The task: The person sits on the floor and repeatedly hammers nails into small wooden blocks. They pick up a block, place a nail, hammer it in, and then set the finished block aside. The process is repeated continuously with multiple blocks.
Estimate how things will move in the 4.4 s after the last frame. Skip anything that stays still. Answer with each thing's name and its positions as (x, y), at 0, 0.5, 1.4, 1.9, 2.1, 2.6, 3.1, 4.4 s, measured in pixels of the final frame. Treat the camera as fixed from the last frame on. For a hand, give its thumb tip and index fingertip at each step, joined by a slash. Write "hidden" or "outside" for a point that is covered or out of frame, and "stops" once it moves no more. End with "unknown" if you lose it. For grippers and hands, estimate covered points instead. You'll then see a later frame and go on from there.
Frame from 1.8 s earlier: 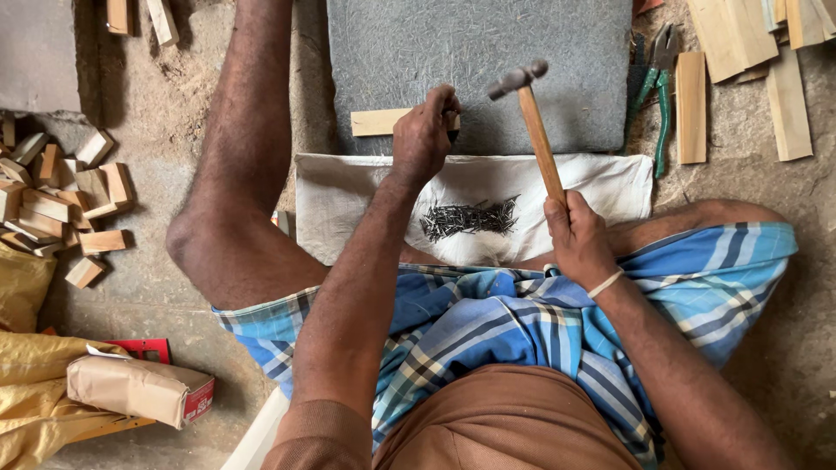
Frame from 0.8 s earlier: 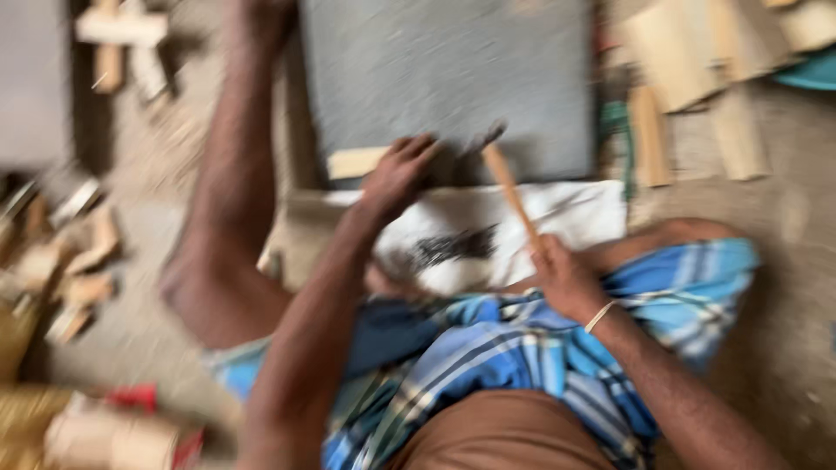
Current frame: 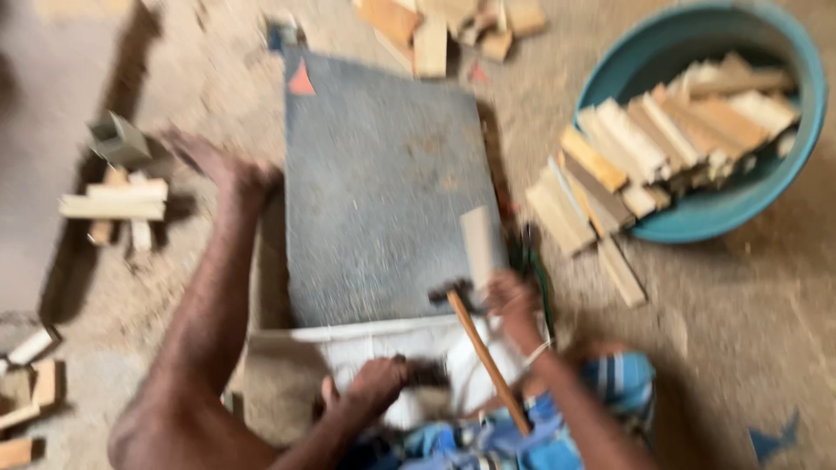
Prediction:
ball-peen hammer with wooden handle: (483, 355) (480, 353) (473, 348) (471, 329) (462, 312) (499, 321) (478, 319) (467, 329)
tan wooden block: (478, 248) (356, 292) (356, 292) (358, 289) (357, 288) (358, 289) (363, 276) (346, 298)
left hand: (395, 380)/(402, 372) (164, 122)/(165, 132) (391, 323)/(386, 313) (400, 287)/(397, 265) (399, 287)/(395, 266) (399, 296)/(379, 256) (344, 267)/(323, 253) (435, 382)/(444, 376)
right hand: (487, 289)/(485, 275) (406, 307)/(408, 287) (479, 380)/(468, 377) (479, 365)/(481, 374) (477, 357)/(486, 349) (480, 356)/(491, 332) (483, 361)/(489, 371) (469, 365)/(479, 375)

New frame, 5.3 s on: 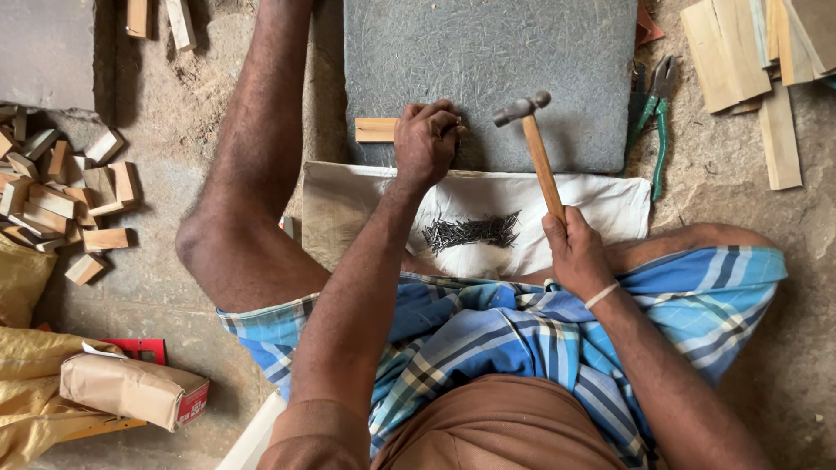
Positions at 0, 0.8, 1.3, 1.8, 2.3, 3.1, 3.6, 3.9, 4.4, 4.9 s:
ball-peen hammer with wooden handle: (542, 167) (532, 169) (577, 197) (577, 197) (577, 197) (547, 199) (516, 166) (628, 209) (560, 189) (544, 187)
tan wooden block: (405, 129) (408, 128) (192, 31) outside outside outside outside outside outside hidden
pale wooden block: (780, 137) (780, 137) (780, 137) (776, 151) (415, 125) (406, 133) (404, 131) (406, 130) (452, 91) (429, 144)
left hand: (463, 128)/(458, 120) (451, 137)/(438, 89) (327, 66)/(316, 31) (462, 242)/(469, 234) (474, 227)/(482, 206) (458, 126)/(457, 99) (457, 128)/(452, 100) (432, 120)/(429, 79) (452, 97)/(437, 64) (482, 208)/(500, 195)
right hand: (544, 215)/(552, 222) (546, 212)/(560, 200) (672, 196)/(691, 194) (819, 187)/(769, 181) (464, 140)/(450, 123) (547, 240)/(540, 248) (535, 212)/(552, 202) (561, 231)/(569, 221) (560, 229)/(563, 237) (542, 230)/(542, 239)

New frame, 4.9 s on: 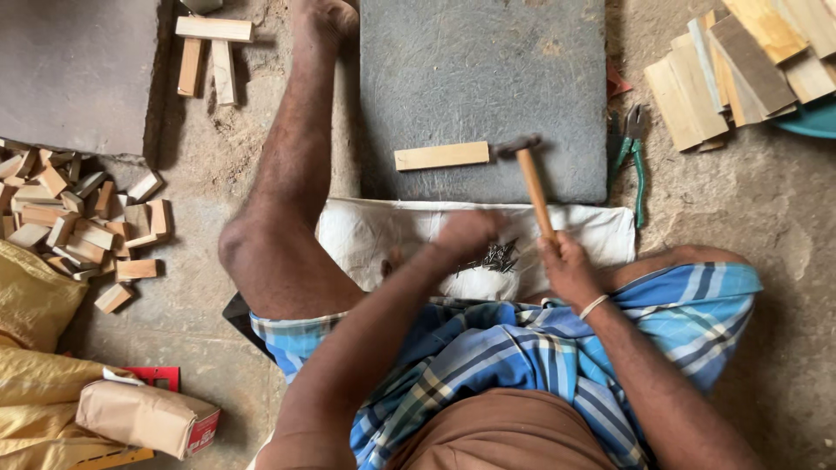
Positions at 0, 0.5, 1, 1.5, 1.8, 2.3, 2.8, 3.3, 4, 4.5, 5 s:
ball-peen hammer with wooden handle: (537, 198) (528, 209) (529, 203) (535, 182) (533, 177) (536, 187) (545, 173) (540, 192) (564, 248) stops
pale wooden block: (441, 155) (441, 155) (425, 151) (419, 150) (419, 153) (417, 154) (419, 157) (410, 162) (215, 52) stops
bunch of wooden slats: (758, 46) (758, 46) (758, 46) (758, 46) (758, 46) (758, 46) (758, 46) (758, 46) outside (758, 6) (651, 123)
left hand: (484, 225)/(499, 214) (483, 225)/(495, 216) (437, 163)/(446, 146) (464, 153)/(463, 132) (464, 154)/(460, 129) (463, 152)/(462, 126) (462, 156)/(455, 123) (450, 174)/(460, 137) outside (338, 139)/(302, 102) (396, 169)/(368, 137)
right hand: (539, 243)/(539, 252) (530, 246)/(530, 253) (534, 240)/(526, 246) (539, 230)/(553, 223) (544, 223)/(558, 218) (542, 233)/(551, 225) (551, 224)/(562, 218) (548, 248)/(556, 239) outside (764, 33)/outside (644, 164)/(695, 114)

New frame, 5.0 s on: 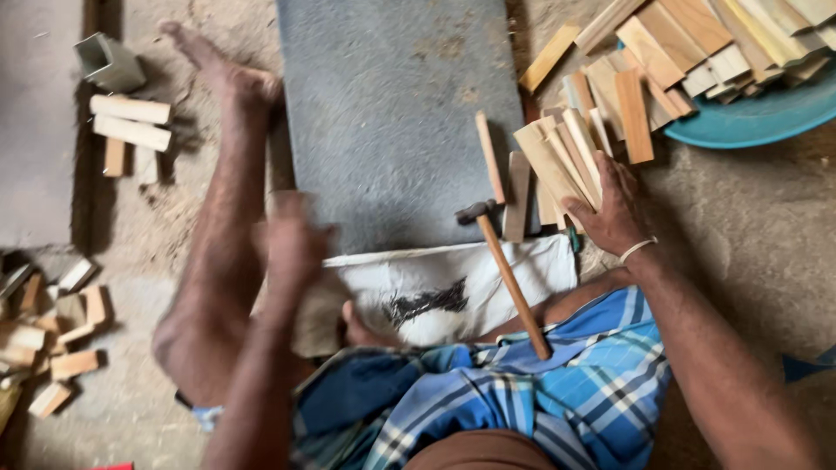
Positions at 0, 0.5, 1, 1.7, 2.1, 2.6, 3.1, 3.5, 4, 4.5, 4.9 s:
ball-peen hammer with wooden handle: (509, 279) (509, 279) (509, 279) (491, 262) (481, 251) (469, 248) (466, 221) (497, 228) (484, 244) (481, 247) (470, 257)
light yellow wooden block: hidden (474, 186) (442, 200) (379, 206) (379, 206) (358, 213) (358, 209) (356, 209) (351, 217) (381, 222) (366, 228)
bunch of wooden slats: (564, 163) (542, 181) stops
left hand: (335, 232)/(303, 205) (434, 302)/(440, 296) (452, 301)/(446, 288) (440, 294)/(436, 290) (406, 257)/(411, 245) (384, 202)/(383, 183) (401, 201)/(394, 182) (395, 201)/(376, 171) (400, 214)/(398, 189) (387, 247)/(390, 232) (445, 303)/(449, 298)
right hand: (566, 199)/(601, 150) (492, 220)/(490, 196) (470, 210)/(458, 203) (432, 228)/(435, 202) (474, 283)/(473, 266) (468, 276)/(464, 267) (472, 259)/(481, 243) (490, 269)/(497, 246) (487, 286)/(497, 284) (484, 283)/(489, 297) (475, 292)/(481, 303)

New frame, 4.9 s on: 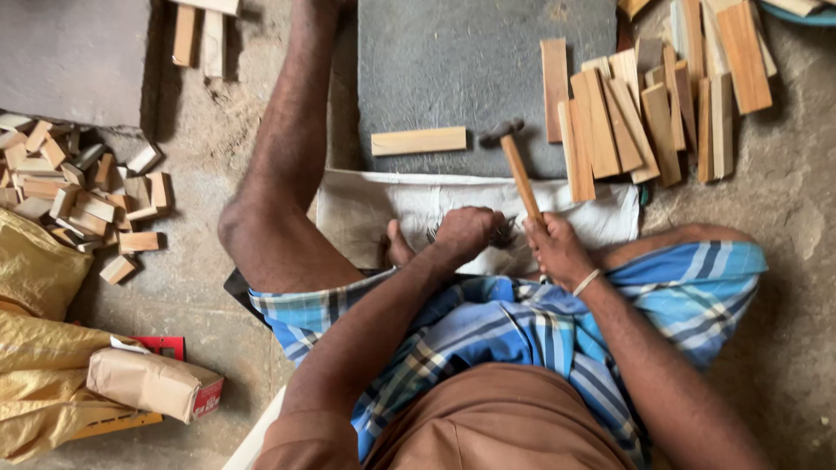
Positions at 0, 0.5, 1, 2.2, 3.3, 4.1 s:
ball-peen hammer with wooden handle: (524, 187) (530, 184) (528, 178) (520, 183) (551, 271) (514, 182)
light yellow wooden block: (418, 141) (418, 141) (415, 136) (409, 138) (184, 55) (184, 55)
orange-brown wooden block: (576, 151) (576, 151) (576, 151) (576, 151) (576, 151) (399, 144)
left hand: (489, 232)/(494, 228) (472, 174)/(468, 162) (461, 128)/(461, 102) (453, 141)/(464, 112) (465, 222)/(469, 220) (444, 138)/(438, 116)
right hand: (525, 222)/(529, 235) (523, 218)/(529, 230) (531, 209)/(524, 219) (524, 226)/(535, 225) (449, 156)/(443, 130) (518, 226)/(527, 228)

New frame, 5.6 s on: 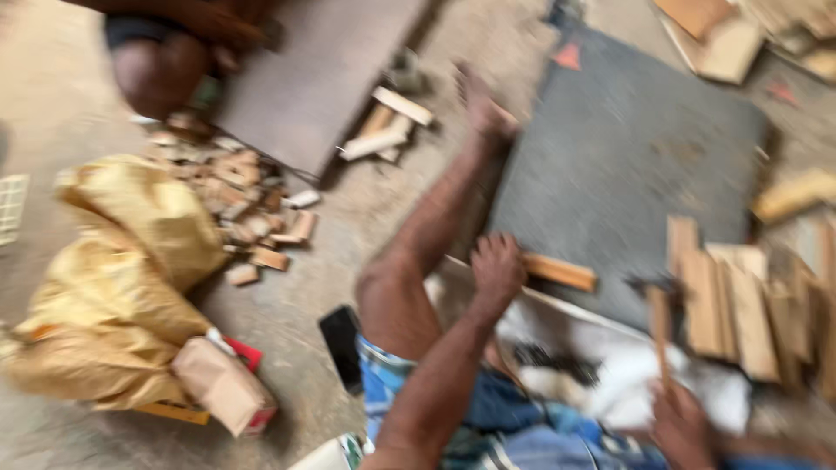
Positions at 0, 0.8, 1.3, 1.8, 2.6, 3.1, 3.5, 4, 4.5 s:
ball-peen hammer with wooden handle: (660, 339) (623, 350) (634, 350) (632, 349) (631, 343) (638, 336) (637, 323) (623, 321) (638, 340)
orange-brown wooden block: (551, 269) (538, 269) (538, 269) (538, 269) (538, 269) (535, 266) stops
left hand: (527, 260)/(513, 242) (576, 374)/(584, 372) (580, 364)/(601, 354) (574, 373)/(587, 373) (564, 299)/(575, 295) (584, 278)/(589, 251) (584, 281)/(589, 255) (578, 285)/(575, 238) (574, 277)/(596, 259)
right hand: (654, 378)/(649, 387) (620, 387)/(621, 399) (624, 386)/(623, 395) (621, 383)/(617, 389) (630, 383)/(618, 382) (638, 375)/(640, 377) (644, 369)/(661, 362) (639, 369)/(660, 372) (634, 384)/(638, 390)

